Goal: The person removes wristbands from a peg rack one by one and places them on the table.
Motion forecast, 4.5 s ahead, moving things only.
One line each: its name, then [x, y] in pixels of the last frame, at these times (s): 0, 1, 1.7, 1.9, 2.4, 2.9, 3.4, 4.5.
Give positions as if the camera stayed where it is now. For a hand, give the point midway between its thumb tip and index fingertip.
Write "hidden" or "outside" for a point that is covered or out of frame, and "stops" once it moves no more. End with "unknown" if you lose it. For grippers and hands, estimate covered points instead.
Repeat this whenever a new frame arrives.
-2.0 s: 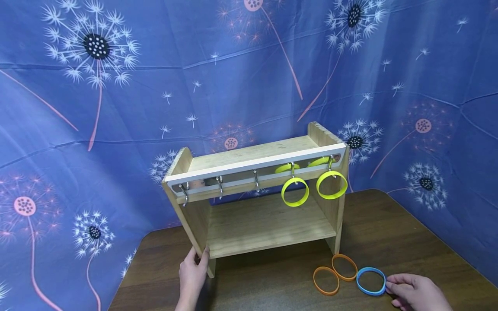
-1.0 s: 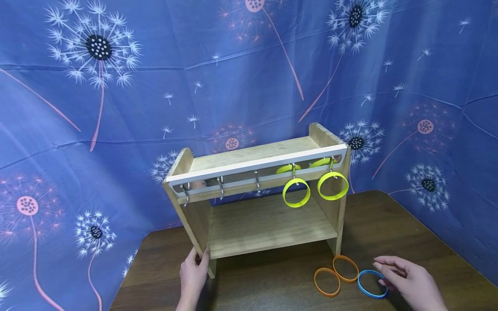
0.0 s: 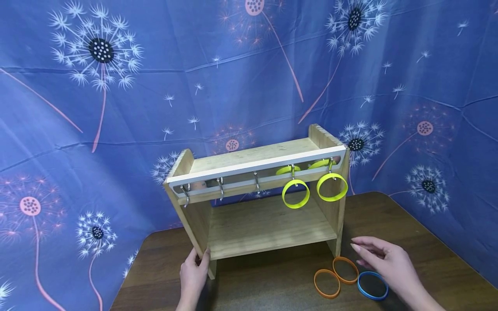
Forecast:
right hand: [361, 245] [336, 227] [324, 217] [322, 214] [316, 205] [311, 204] [315, 204] [323, 209]

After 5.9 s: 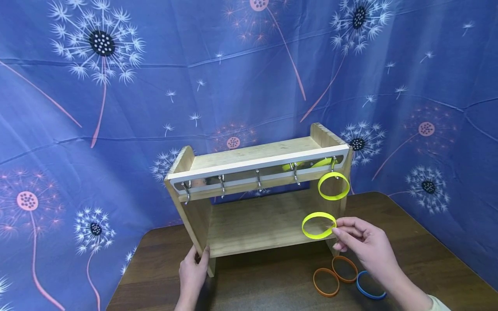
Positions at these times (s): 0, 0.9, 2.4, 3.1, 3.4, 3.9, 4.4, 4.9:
yellow wristband: [319, 225] [329, 253] [341, 308] stops
right hand: [343, 230] [352, 257] outside outside [363, 308] [359, 276] [362, 247] [359, 222]

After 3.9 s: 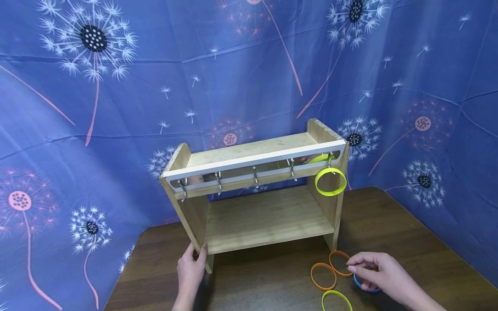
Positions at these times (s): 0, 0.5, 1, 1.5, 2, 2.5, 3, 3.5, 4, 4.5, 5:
yellow wristband: [331, 181] [331, 181] [331, 181] [331, 181] [329, 182] [332, 183] [335, 185] [338, 196] [343, 214] [347, 231] [350, 255]
right hand: [356, 271] [358, 242] [356, 218] [354, 195] [350, 190] [355, 188] [359, 190] [361, 198] [366, 214] [372, 231] [375, 253]

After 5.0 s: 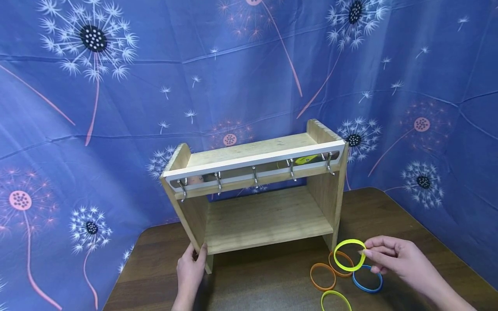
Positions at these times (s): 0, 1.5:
yellow wristband: [349, 255] [369, 304]
right hand: [373, 253] [393, 308]

